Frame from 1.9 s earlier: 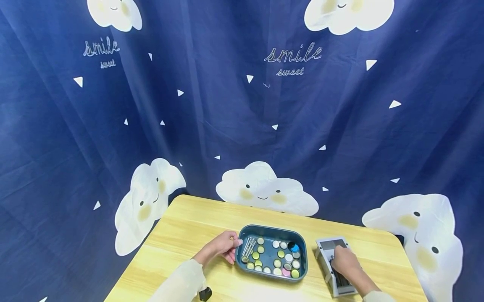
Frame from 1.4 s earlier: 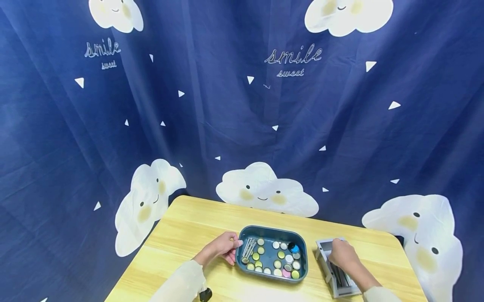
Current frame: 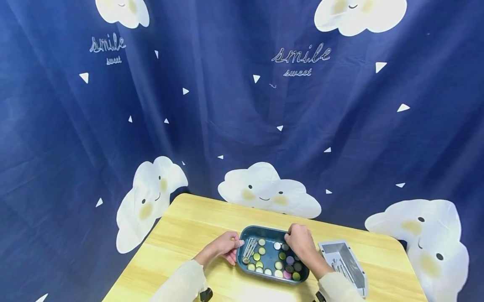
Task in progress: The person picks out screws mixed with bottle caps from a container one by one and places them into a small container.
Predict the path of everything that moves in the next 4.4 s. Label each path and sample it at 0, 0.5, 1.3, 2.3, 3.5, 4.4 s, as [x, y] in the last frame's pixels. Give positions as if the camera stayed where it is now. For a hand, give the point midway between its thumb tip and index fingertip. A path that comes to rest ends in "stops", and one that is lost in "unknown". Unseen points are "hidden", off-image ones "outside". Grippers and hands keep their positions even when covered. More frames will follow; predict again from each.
long silver screw: [252, 250] [252, 250] [252, 250] [251, 249] [252, 251] [263, 251]
right hand: [290, 239] [275, 243] [256, 249] [254, 251] [253, 251] [261, 248]

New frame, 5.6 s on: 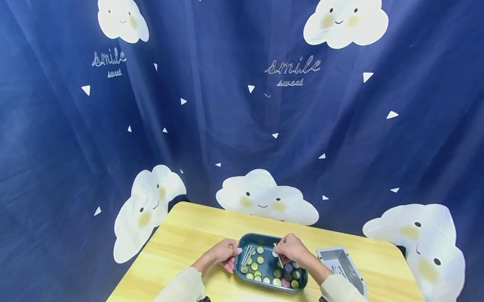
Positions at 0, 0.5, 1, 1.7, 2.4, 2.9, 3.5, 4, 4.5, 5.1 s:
long silver screw: [278, 256] [293, 257] [313, 264] [329, 270] hidden hidden hidden hidden hidden hidden
right hand: [279, 255] [292, 256] [310, 262] [330, 268] [333, 274] [333, 276] [334, 275] [334, 277] [334, 274] [331, 256]

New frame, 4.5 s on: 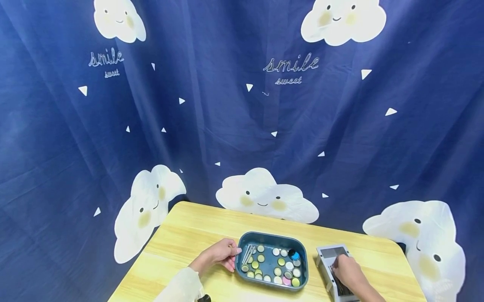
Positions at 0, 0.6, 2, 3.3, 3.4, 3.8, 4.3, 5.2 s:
right hand: [335, 272] [332, 254] [281, 246] [254, 254] stops

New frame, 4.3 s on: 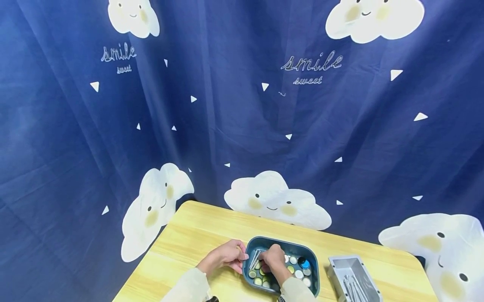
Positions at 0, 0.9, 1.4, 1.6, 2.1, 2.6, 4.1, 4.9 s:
long silver screw: [256, 259] [261, 262] [267, 261] [269, 260] [274, 261] [288, 262] [343, 272] hidden
right hand: [260, 262] [262, 261] [265, 258] [266, 259] [271, 260] [285, 263] [340, 270] [349, 283]

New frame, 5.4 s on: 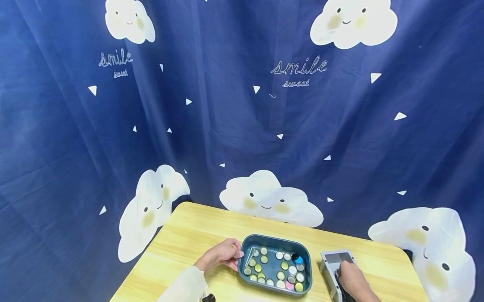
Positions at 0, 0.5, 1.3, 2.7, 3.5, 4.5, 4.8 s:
right hand: [341, 279] [342, 277] [342, 271] [308, 246] [279, 246] [257, 256] [255, 257]

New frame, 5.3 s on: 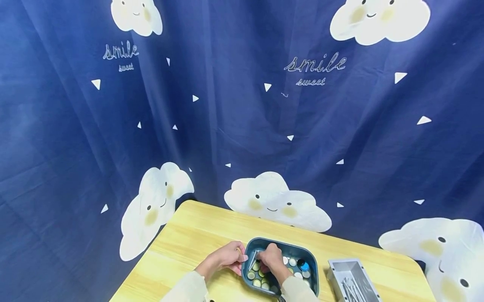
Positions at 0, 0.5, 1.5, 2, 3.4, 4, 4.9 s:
long silver screw: [254, 261] [254, 261] [259, 264] [271, 259] [311, 264] [337, 271] hidden
right hand: [258, 261] [260, 261] [259, 262] [269, 258] [307, 261] [334, 269] [352, 286]

